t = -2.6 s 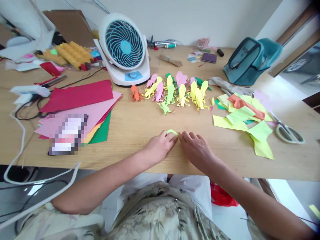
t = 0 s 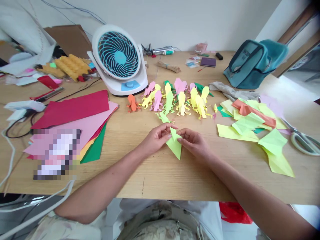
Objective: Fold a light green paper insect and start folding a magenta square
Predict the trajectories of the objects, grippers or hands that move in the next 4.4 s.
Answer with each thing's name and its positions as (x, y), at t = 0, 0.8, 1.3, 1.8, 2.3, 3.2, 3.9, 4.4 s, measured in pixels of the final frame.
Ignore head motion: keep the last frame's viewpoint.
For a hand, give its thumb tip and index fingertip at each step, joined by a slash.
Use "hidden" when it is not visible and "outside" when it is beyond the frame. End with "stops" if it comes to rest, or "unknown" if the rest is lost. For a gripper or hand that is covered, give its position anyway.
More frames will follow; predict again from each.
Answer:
left hand: (174, 136)/(177, 130) (174, 139)/(175, 134) (177, 139)/(178, 134) (177, 140)/(175, 136) (176, 140)/(176, 131) (177, 139)/(179, 133) stops
right hand: (176, 137)/(176, 137) (178, 142)/(178, 144) (177, 141)/(177, 142) (176, 142)/(177, 143) (179, 139)/(179, 140) (175, 143)/(178, 145) stops

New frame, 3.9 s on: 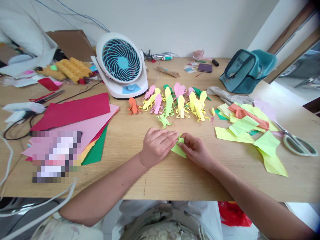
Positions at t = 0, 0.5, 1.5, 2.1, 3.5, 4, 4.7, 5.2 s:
left hand: (175, 141)/(181, 137) (176, 140)/(181, 136) (177, 137)/(177, 134) (177, 138)/(177, 135) (175, 140)/(175, 140) (179, 142)/(174, 140) stops

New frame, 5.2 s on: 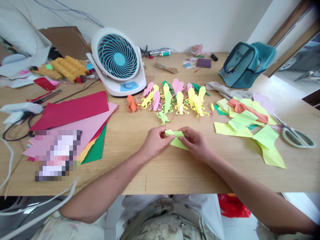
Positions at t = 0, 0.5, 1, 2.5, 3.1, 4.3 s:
light green folded paper: (177, 139) (178, 141) (178, 140) (177, 140) (176, 142) (175, 147)
left hand: (176, 137)/(171, 138) (176, 138)/(173, 127) (178, 139)/(177, 129) (180, 139)/(177, 140) (181, 138)/(175, 141) (179, 137)/(174, 144)
right hand: (177, 137)/(177, 137) (174, 142)/(179, 142) (176, 141)/(177, 143) (174, 144)/(180, 146) (173, 144)/(180, 147) (172, 148)/(176, 151)

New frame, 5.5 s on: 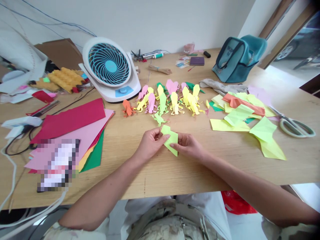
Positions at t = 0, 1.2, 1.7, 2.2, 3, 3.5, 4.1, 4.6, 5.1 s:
light green folded paper: (170, 139) (168, 131) (171, 136) (168, 139) (171, 149) (173, 151) (174, 146) (173, 143) (173, 146)
left hand: (172, 136)/(168, 138) (168, 130)/(166, 131) (171, 135)/(169, 133) (167, 131)/(165, 127) (167, 138)/(169, 139) (166, 145)/(174, 146) (168, 140)/(171, 141) (164, 137)/(169, 138) (167, 140)/(172, 137)
right hand: (167, 148)/(170, 146) (178, 138)/(171, 126) (176, 140)/(172, 129) (176, 143)/(174, 140) (177, 146)/(176, 148) (180, 146)/(175, 145) (177, 147)/(172, 139) (178, 145)/(173, 137) (178, 142)/(176, 139)

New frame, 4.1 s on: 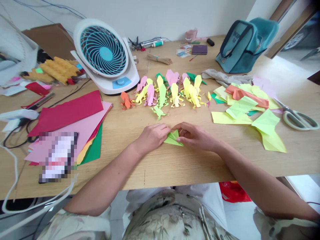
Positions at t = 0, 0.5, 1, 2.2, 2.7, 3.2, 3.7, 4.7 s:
light green folded paper: (173, 139) (173, 136) (173, 139) (164, 134) (169, 147) (176, 145) (175, 143) (173, 139)
left hand: (167, 133)/(170, 134) (163, 130)/(168, 131) (166, 133)/(172, 130) (166, 126)/(169, 126) (164, 142)/(175, 133) (174, 143)/(170, 145) (176, 149)/(173, 144) (175, 143)/(177, 139)
right hand: (177, 140)/(172, 132) (178, 138)/(172, 130) (178, 135)/(175, 132) (174, 133)/(171, 132) (181, 139)/(171, 140) (183, 141)/(171, 142) (184, 140)/(178, 143) (186, 137)/(183, 139)

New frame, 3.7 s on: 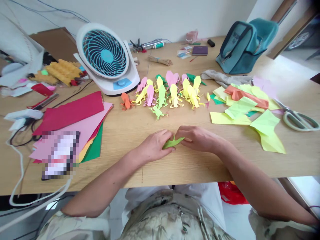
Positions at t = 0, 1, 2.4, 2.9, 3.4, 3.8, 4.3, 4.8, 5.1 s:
light green folded paper: (173, 143) (171, 139) (166, 141) (166, 143) (166, 143) (165, 144) (166, 141) (169, 144) (170, 145)
left hand: (173, 149)/(171, 144) (173, 142)/(175, 139) (171, 137)/(171, 131) (170, 137)/(172, 136) (171, 136)/(171, 137) (172, 136)/(170, 137) (170, 134)/(170, 133) (169, 135)/(171, 135) (169, 136)/(172, 136)
right hand: (182, 140)/(176, 143) (184, 137)/(181, 139) (172, 133)/(172, 129) (172, 131)/(172, 130) (174, 126)/(173, 132) (171, 132)/(173, 132) (175, 128)/(174, 128) (175, 143)/(169, 144) (175, 146)/(168, 143)

